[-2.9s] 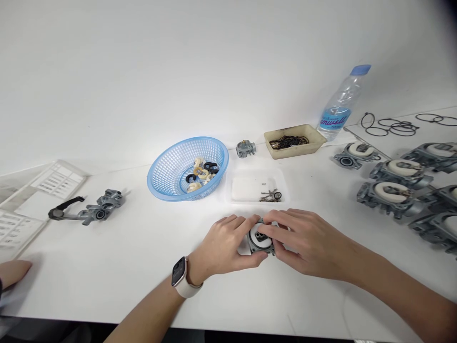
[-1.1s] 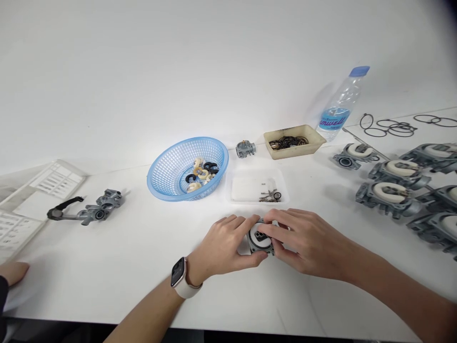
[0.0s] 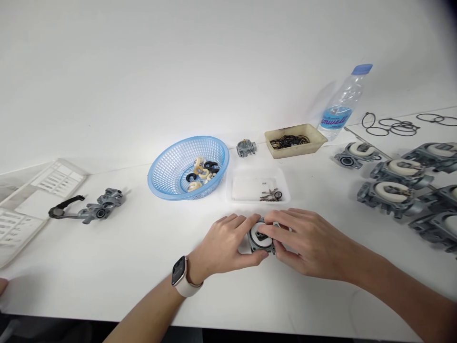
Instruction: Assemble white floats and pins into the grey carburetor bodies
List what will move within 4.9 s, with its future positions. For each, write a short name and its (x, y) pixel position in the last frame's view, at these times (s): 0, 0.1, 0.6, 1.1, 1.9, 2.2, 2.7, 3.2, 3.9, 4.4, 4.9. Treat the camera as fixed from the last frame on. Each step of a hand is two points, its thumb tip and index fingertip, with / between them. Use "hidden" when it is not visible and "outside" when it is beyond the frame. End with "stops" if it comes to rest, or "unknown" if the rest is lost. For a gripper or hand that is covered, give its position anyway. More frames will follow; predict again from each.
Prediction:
grey carburetor with white float: (262, 236) (262, 236) (262, 237) (262, 237) (262, 236) (262, 237) (262, 236) (262, 237) (263, 237) (277, 236) outside
left hand: (266, 253)/(263, 218) (266, 253)/(263, 218) (266, 254)/(263, 218) (266, 253)/(263, 217) (267, 253)/(262, 217) (267, 253)/(263, 218) (267, 255)/(263, 220) (267, 254)/(263, 220) (266, 254)/(263, 222) (245, 231)/(246, 218) (254, 246)/(254, 228)
right hand: (278, 237)/(262, 236) (278, 236)/(263, 236) (278, 236)/(262, 235) (278, 235)/(263, 235) (280, 236)/(263, 235) (279, 233)/(262, 232) (279, 234)/(262, 232) (280, 234)/(259, 228) (279, 236)/(258, 226) (292, 248)/(267, 226) outside

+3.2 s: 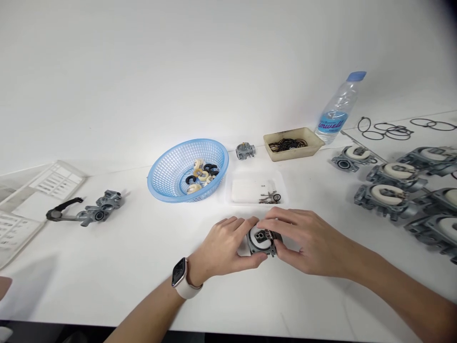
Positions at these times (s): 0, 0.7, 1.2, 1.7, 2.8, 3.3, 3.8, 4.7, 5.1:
grey carburetor with white float: (261, 239) (262, 240) (276, 238) outside hidden hidden hidden (433, 160) (433, 160)
grey carburetor body: (93, 214) (93, 214) (93, 214) (93, 214) (93, 214) (92, 211) (95, 191) (274, 227) (277, 232)
left hand: (266, 256)/(262, 222) (265, 256)/(262, 224) (244, 233)/(245, 221) (253, 249)/(254, 230) (58, 202)/(49, 203) (95, 207)/(91, 207) (118, 197)/(80, 166) (263, 244)/(263, 213) (249, 223)/(257, 210)
right hand: (279, 236)/(258, 230) (277, 238)/(257, 228) (291, 250)/(266, 228) outside unknown

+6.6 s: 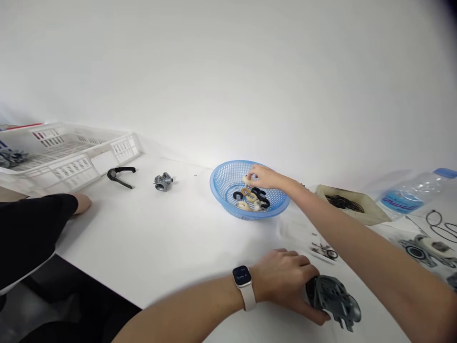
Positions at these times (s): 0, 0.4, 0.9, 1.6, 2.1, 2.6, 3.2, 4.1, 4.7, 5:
grey carburetor body: (333, 300) (327, 302) (318, 301) (323, 302) (327, 302) (327, 300) (325, 302) (324, 302) (320, 299) (321, 300)
cream horseshoe-shaped float: (249, 179) (318, 218) (354, 271) (330, 297) (334, 300) (331, 297) stops
small metal pin: hidden hidden hidden hidden hidden hidden (353, 283) (346, 284) (353, 296) (356, 304)
left hand: (330, 329)/(314, 284) (329, 327)/(317, 285) (323, 325)/(318, 287) (342, 322)/(344, 287) (344, 317)/(351, 293) (346, 321)/(344, 292) (341, 317)/(345, 292) (345, 316)/(347, 292) (342, 314)/(346, 291) (340, 313)/(345, 292)
right hand: (245, 184)/(247, 182) (332, 212)/(312, 217) (370, 280)/(360, 280) (374, 272)/(370, 274) (349, 253)/(339, 250) (330, 254)/(318, 249) (355, 280)/(351, 278) (349, 283)/(342, 282) (362, 315)/(340, 283) (364, 316)/(350, 297)

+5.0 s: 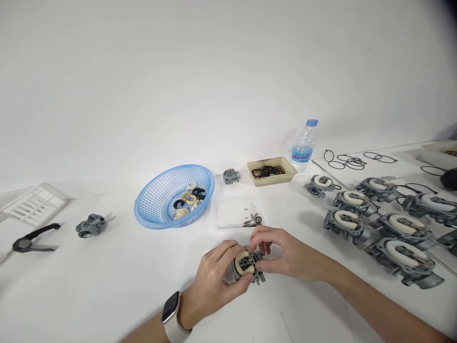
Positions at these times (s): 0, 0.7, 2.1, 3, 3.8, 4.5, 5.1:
left hand: (248, 273)/(249, 254) (255, 285)/(248, 251) (256, 290)/(246, 253) (252, 286)/(247, 254) stops

